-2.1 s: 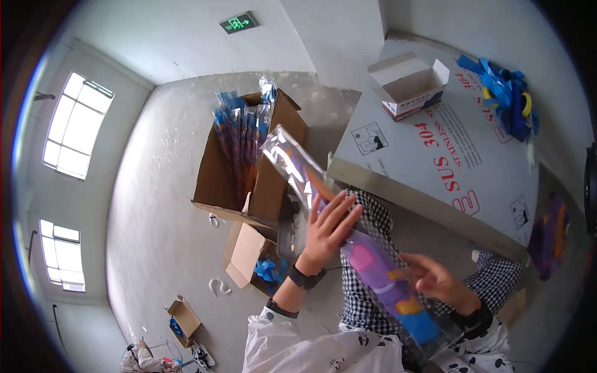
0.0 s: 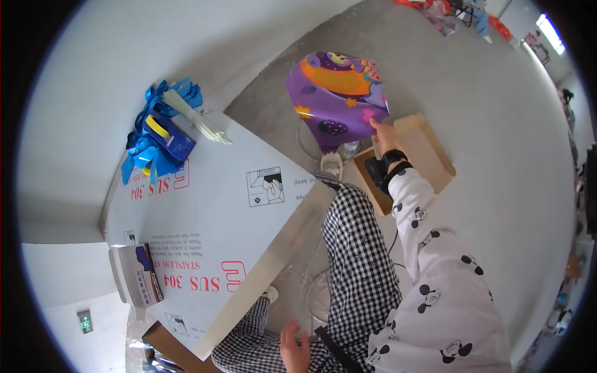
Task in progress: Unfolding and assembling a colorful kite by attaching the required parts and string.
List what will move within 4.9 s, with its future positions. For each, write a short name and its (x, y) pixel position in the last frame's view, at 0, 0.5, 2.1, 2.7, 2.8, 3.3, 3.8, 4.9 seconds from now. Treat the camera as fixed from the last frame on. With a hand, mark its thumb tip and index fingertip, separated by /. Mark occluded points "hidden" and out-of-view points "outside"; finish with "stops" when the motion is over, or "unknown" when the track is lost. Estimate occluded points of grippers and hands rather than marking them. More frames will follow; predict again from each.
purple cartoon kite sheet: (338, 98) (327, 103) outside (225, 351) (227, 348) (234, 360) (241, 357) (231, 358)
left hand: (303, 334)/(296, 325) (302, 335)/(295, 325) (255, 357)/(230, 362) (267, 350)/(269, 348) (263, 342)/(271, 340) (278, 339)/(281, 345) (271, 353)/(280, 349) outside/(275, 370)
right hand: (369, 118)/(373, 124) (388, 102)/(386, 107) (247, 350)/(244, 343) (224, 322)/(210, 299) (249, 332)/(231, 312) (288, 360)/(276, 338) (288, 345)/(272, 330) (289, 361)/(272, 365)

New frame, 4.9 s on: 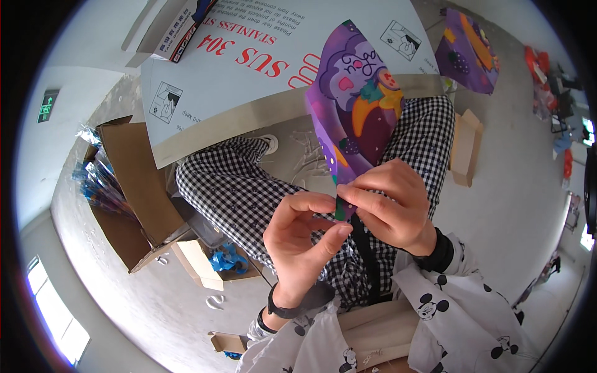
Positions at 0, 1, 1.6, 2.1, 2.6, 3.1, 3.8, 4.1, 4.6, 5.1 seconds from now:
left hand: (344, 224)/(326, 202) (333, 210)/(319, 195) (341, 218)/(328, 199) (339, 216)/(329, 203) (347, 221)/(340, 195) (344, 218)/(339, 196) (345, 221)/(341, 197) (346, 220)/(343, 196) (343, 219)/(338, 200) (338, 217)/(336, 201)
right hand: (351, 201)/(346, 187) (347, 215)/(337, 194) (347, 213)/(339, 200) (347, 216)/(342, 204) (349, 209)/(347, 202) (346, 217)/(350, 198) (348, 213)/(351, 199) (349, 216)/(353, 200) stops

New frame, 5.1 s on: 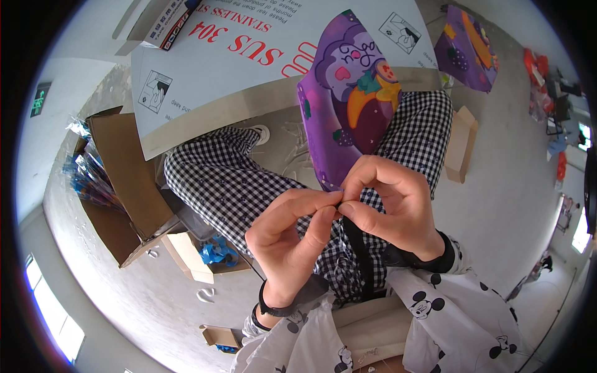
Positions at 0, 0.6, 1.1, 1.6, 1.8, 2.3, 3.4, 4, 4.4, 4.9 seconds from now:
left hand: (332, 212)/(330, 195) (328, 210)/(332, 193) (336, 217)/(327, 201) (332, 219)/(305, 193) (332, 218)/(299, 186) (332, 217)/(298, 188) (332, 218)/(292, 181) stops
right hand: (344, 208)/(349, 199) (344, 216)/(348, 198) (347, 215)/(350, 202) (344, 220)/(346, 205) (343, 215)/(346, 204) (341, 216)/(344, 204) (340, 210)/(338, 199) stops

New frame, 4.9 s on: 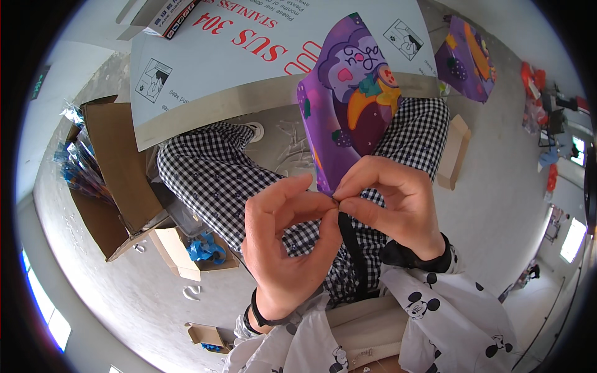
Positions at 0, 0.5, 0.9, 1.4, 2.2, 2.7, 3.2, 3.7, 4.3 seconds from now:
purple cartoon kite sheet: (347, 105) (345, 106) (351, 105) (337, 95) (323, 42) (306, 36) (302, 54) (306, 53) (305, 39)
left hand: (332, 213)/(298, 179) (329, 212)/(296, 175) (258, 205)/(235, 164) (331, 155)/(324, 129) (115, 102)/(136, 82) (100, 118)/(111, 109) (121, 108)/(127, 105) (272, 65)/(258, 39) (285, 74)/(278, 40)
right hand: (344, 208)/(342, 195) (341, 214)/(339, 198) (410, 142)/(393, 139) (372, 124)/(358, 130) (519, 63)/(499, 42) (491, 58)/(483, 51) (464, 47)/(459, 48) (337, 71)/(346, 47) (329, 29)/(332, 3)

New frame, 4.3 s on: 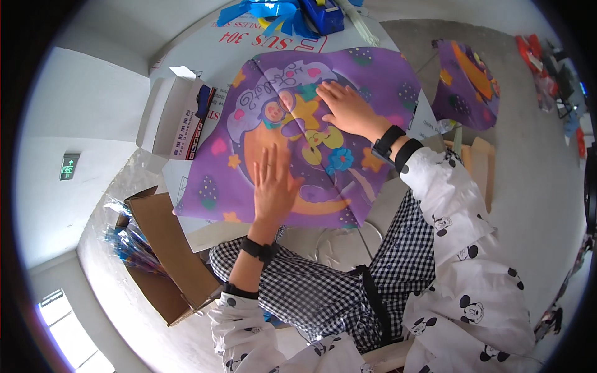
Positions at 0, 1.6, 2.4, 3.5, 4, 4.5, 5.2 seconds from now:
purple cartoon kite sheet: (306, 138) (352, 152) (344, 152) (293, 124) (295, 121) (305, 125) (306, 129)
left hand: (298, 177)/(283, 149) (333, 147)/(329, 135) (254, 123)/(237, 113) (264, 150)/(241, 135) (310, 160)/(303, 139) (312, 156)/(306, 134) (256, 188)/(236, 170)
right hand: (325, 116)/(319, 89) (365, 204)/(372, 188) (350, 193)/(353, 169) (337, 98)/(332, 78) (319, 148)/(313, 129) (318, 154)/(311, 131) (378, 112)/(388, 91)

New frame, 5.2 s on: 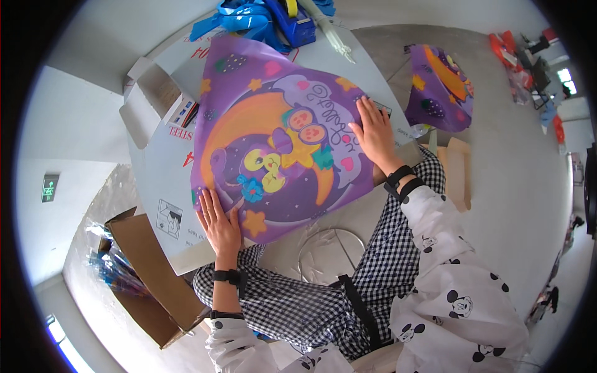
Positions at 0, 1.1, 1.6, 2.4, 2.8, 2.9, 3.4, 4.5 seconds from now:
purple cartoon kite sheet: (280, 145) (279, 138) (281, 139) (278, 143) (299, 119) (293, 125) (278, 141) (278, 141)
thin white kite rod: hidden hidden hidden hidden hidden (195, 258) (159, 297) (317, 145)
left hand: (235, 207)/(213, 190) (272, 182)/(265, 163) (269, 185)/(261, 165) (209, 202)/(190, 204) (188, 266)/(184, 264) (198, 256)/(196, 256) (143, 298)/(141, 297) (155, 110)/(157, 107)
right hand: (352, 124)/(361, 102) (274, 182)/(271, 160) (340, 133)/(354, 109) (354, 117)/(369, 95) (367, 96)/(373, 74) (368, 103)/(369, 80) (359, 199)/(346, 174) (354, 216)/(346, 216)

